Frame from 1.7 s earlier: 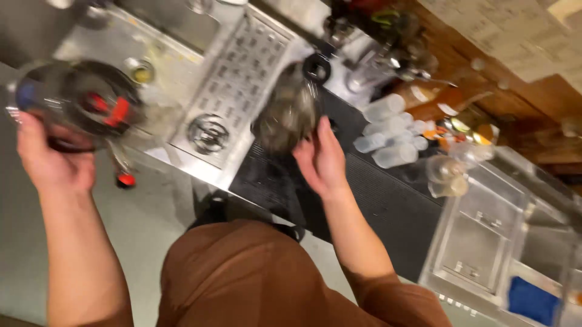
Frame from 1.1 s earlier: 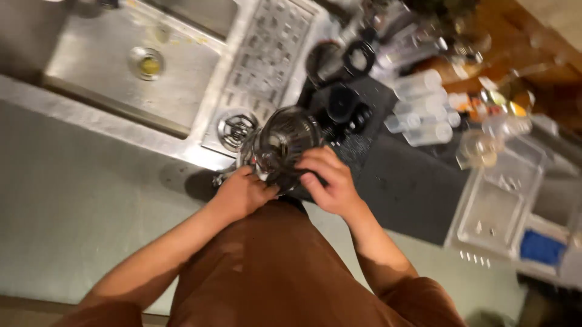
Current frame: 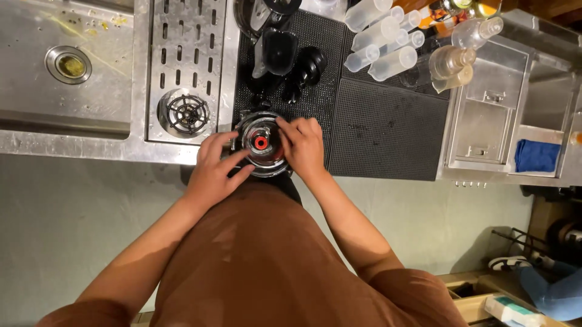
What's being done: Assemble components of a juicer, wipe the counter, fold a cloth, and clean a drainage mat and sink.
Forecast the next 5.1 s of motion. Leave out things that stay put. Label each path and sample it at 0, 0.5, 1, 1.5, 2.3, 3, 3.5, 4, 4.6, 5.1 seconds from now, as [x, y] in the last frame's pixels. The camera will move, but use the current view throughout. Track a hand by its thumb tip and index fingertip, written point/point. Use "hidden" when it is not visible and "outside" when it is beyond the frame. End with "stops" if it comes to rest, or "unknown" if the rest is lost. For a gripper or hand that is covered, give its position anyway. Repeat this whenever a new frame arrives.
smoky transparent juicer bowl with spout: [261, 147] [261, 145] [260, 145] [261, 144] [102, 173] outside [190, 94] [446, 158] outside outside
round juicer strainer basket: [263, 143] [262, 142] [262, 143] [263, 142] [87, 177] hidden hidden hidden outside outside
black juicer auger: [306, 71] [306, 71] [304, 69] [355, 85] outside outside [514, 223] [557, 252] outside outside
clear juicer lid with black-topped feed chute: [266, 11] [266, 11] [266, 11] [266, 11] outside [83, 2] [481, 183] [547, 242] [577, 288] outside
left hand: [251, 168]/[247, 148] [255, 171]/[256, 163] [248, 146]/[228, 116] [250, 138]/[251, 115] [98, 181]/[106, 168] [29, 202]/[38, 169] [187, 139]/[198, 123] unknown
right hand: [283, 131]/[280, 118] [269, 128]/[257, 120] [292, 74]/[288, 83] [354, 100]/[335, 104] [214, 2]/[230, 3] outside [488, 238]/[505, 217] [545, 262]/[547, 260] [580, 288]/[580, 294] outside

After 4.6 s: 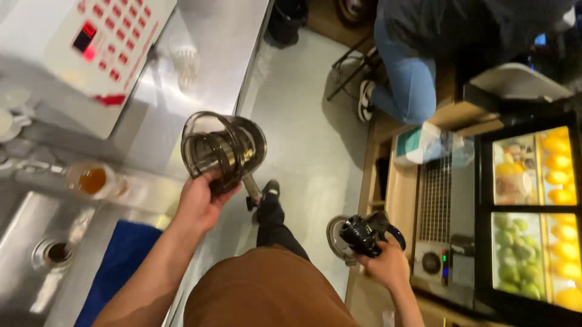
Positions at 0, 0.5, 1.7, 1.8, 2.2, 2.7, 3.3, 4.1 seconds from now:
smoky transparent juicer bowl with spout: [226, 153] [254, 43] outside outside outside outside outside outside
round juicer strainer basket: [218, 151] [249, 28] outside outside outside outside outside outside
black juicer auger: [361, 235] [332, 6] outside outside outside outside outside outside
clear juicer lid with black-topped feed chute: [359, 236] [330, 6] outside outside outside outside outside outside
left hand: [214, 167]/[224, 160] [249, 30]/[245, 25] outside outside outside outside outside outside
right hand: [356, 251]/[367, 241] [338, 21]/[344, 14] outside outside outside outside outside outside

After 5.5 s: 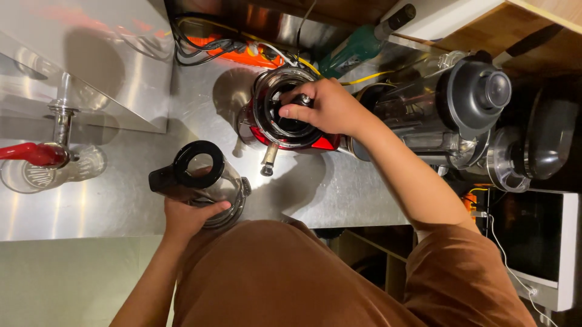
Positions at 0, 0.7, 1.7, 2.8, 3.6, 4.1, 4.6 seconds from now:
clear juicer lid with black-topped feed chute: [202, 184] [330, 78] [340, 91] [354, 77] stops
left hand: [227, 205]/[208, 172] [345, 145]/[322, 108] [277, 110]/[268, 81] [280, 126]/[248, 87] outside unknown
right hand: [284, 115]/[286, 102] [420, 164]/[423, 55] [330, 104]/[351, 82] [350, 139]/[339, 131] outside outside unknown

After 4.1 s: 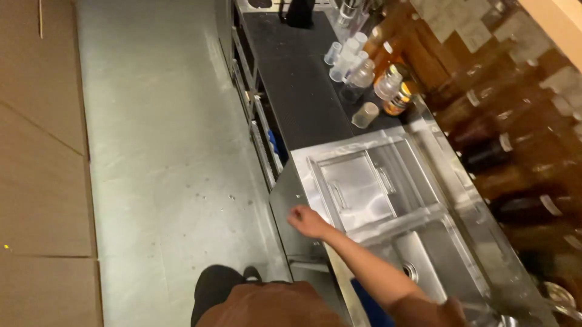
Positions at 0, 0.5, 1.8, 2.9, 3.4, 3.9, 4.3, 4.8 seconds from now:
black pulp jug with handle: [300, 11] [300, 11] [276, 121] outside outside outside stops
blue cloth: [368, 304] [368, 304] [368, 304] [366, 294] outside outside outside outside
right hand: [288, 220]/[292, 215] [261, 54]/[274, 54] [288, 120]/[296, 124] outside outside outside outside outside

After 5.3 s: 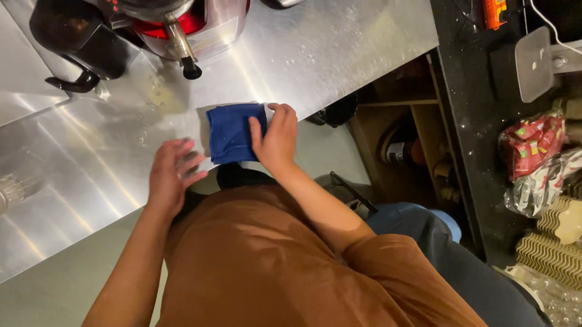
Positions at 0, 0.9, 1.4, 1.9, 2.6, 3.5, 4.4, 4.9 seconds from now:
blue cloth: [236, 133] [231, 64] [149, 156] [367, 30] [325, 19] [272, 10] [360, 40] [251, 19]
left hand: [168, 144]/[182, 141] [142, 227]/[147, 225] [137, 235]/[142, 233] [137, 237]/[142, 237] [149, 223]/[150, 224] [150, 218]/[154, 215] [157, 221]/[160, 218] [157, 228]/[159, 224]
right hand: [246, 124]/[264, 106] [197, 81]/[215, 52] [167, 191]/[135, 176] [343, 31]/[359, 13] [314, 44]/[313, 16] [253, 22]/outside [353, 47]/[355, 26] outside

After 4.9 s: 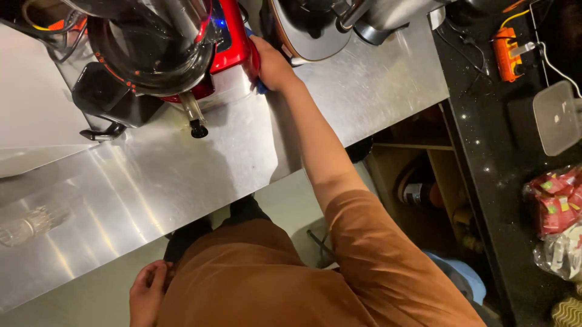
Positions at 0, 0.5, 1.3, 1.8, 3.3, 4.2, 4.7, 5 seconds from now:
blue cloth: [260, 80] [330, 101] [101, 256] outside outside outside outside outside
left hand: [161, 266]/[164, 262] [161, 260]/[164, 256] [93, 284]/[87, 264] outside outside outside outside outside
right hand: [251, 58]/[252, 38] [326, 105]/[330, 85] [103, 224]/[87, 236] outside outside outside outside outside

